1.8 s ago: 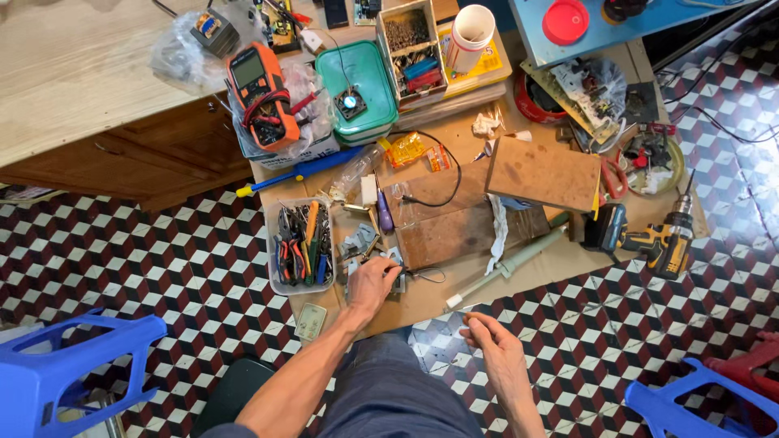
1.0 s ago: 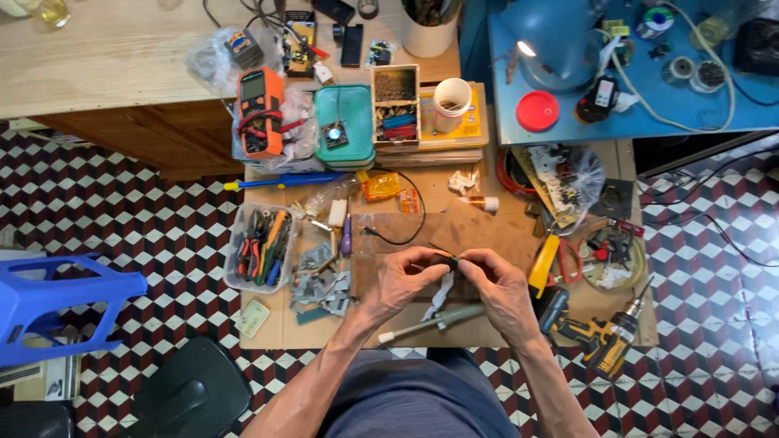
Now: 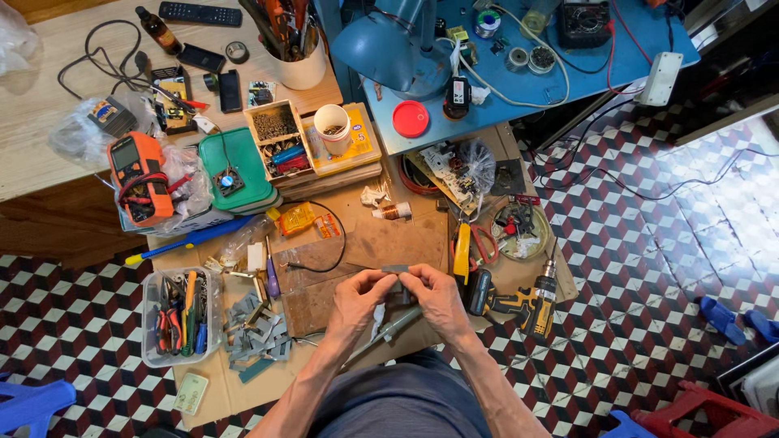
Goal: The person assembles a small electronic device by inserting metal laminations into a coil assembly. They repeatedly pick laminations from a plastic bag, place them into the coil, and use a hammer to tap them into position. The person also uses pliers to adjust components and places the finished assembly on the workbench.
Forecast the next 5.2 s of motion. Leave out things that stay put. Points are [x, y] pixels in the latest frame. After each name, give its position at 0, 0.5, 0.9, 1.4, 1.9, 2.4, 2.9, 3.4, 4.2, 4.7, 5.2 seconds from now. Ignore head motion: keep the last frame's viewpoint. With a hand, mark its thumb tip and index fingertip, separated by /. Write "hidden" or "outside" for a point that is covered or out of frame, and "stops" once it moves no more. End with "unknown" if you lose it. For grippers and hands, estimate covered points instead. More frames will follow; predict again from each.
brown wooden block: [405, 245] [405, 245] [405, 245] [392, 252] [346, 268] [355, 259] stops
hammer with dark handle: hidden hidden hidden [435, 213] [435, 213] [450, 232] [450, 222] [414, 243] [344, 262] [343, 276] [325, 310]
small laminated core assembly: [396, 281] [382, 260] [381, 254] [374, 264] [333, 281] [340, 269] [335, 270] [343, 264] [346, 258] [353, 259] [309, 321]
yellow utility knife: [463, 249] [463, 230] [461, 275] [463, 250] stops
left hand: [389, 277]/[387, 272] [375, 256]/[377, 257] [374, 250]/[363, 253] [352, 250]/[343, 252] [314, 274]/[311, 275] [321, 270]/[285, 266] [337, 276]/[310, 259] [337, 263]/[332, 267] [326, 265]/[315, 260] [335, 254]/[328, 262] [278, 333]/[279, 334]
right hand: [409, 275]/[404, 278] [448, 246]/[456, 239] [451, 244]/[462, 245] [429, 223]/[404, 241] [393, 226]/[386, 241] [447, 249]/[462, 251] [443, 220]/[446, 230] [423, 265]/[427, 256] [370, 274]/[367, 247] [372, 286]/[365, 261] [353, 318]/[352, 293]

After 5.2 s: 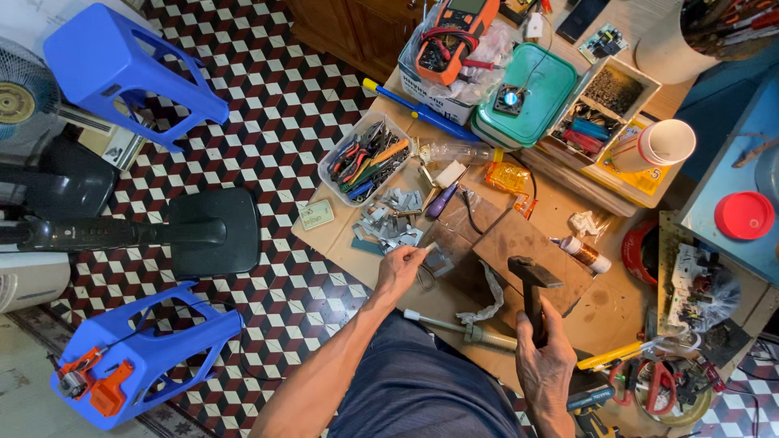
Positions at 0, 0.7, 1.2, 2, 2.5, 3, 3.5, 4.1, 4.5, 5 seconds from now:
hammer with dark handle: [533, 297] [523, 303] [519, 298] [521, 313] [522, 312] [521, 317] [525, 317] [531, 317] [573, 311] [652, 348]
gray E-shaped lamination: hidden hidden hidden hidden hidden hidden hidden [426, 177] [571, 270] [571, 270]
left hand: [424, 248]/[419, 249] [402, 218]/[403, 211] [341, 181]/[340, 169] [405, 209]/[392, 190] [414, 205]/[412, 201] [429, 202]/[421, 188] [425, 211]/[422, 186] [436, 188]/[429, 174] [514, 223]/[511, 232] [566, 259]/[563, 254]
right hand: [523, 318]/[541, 297] [514, 327]/[530, 310] [511, 323]/[529, 309] [508, 336]/[526, 325] [508, 334]/[525, 323] [506, 342]/[525, 332] [509, 342]/[529, 332] [514, 343]/[530, 333] [546, 333]/[554, 326] [610, 359]/[614, 353]

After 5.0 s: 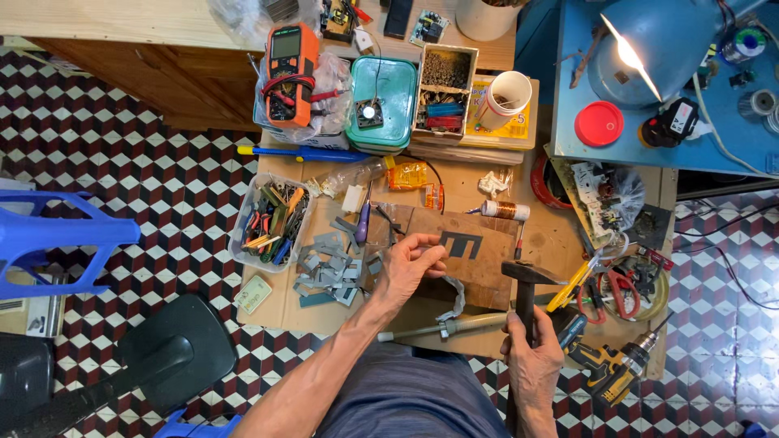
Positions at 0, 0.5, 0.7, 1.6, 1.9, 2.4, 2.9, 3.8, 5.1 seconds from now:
hammer with dark handle: [526, 297] [534, 301] [510, 309] [433, 366] [430, 367] [428, 354] [455, 332] [468, 311] [502, 307]
gray E-shaped lamination: hidden hidden hidden hidden hidden [326, 270] [418, 269] [421, 259] [450, 286]
left hand: [438, 249]/[439, 242] [415, 266]/[416, 250] [346, 283]/[350, 272] [315, 278]/[317, 263] [325, 280]/[330, 265] [329, 265]/[325, 258] [398, 254]/[404, 252] [420, 282]/[422, 247] [442, 306]/[456, 265]
right hand: [511, 316]/[516, 306] [519, 320]/[524, 315] [500, 327]/[506, 320] [420, 388]/[432, 376] [418, 388]/[430, 378] [415, 374]/[424, 364] [441, 354]/[448, 344] [456, 327]/[466, 315] [486, 322]/[496, 313]

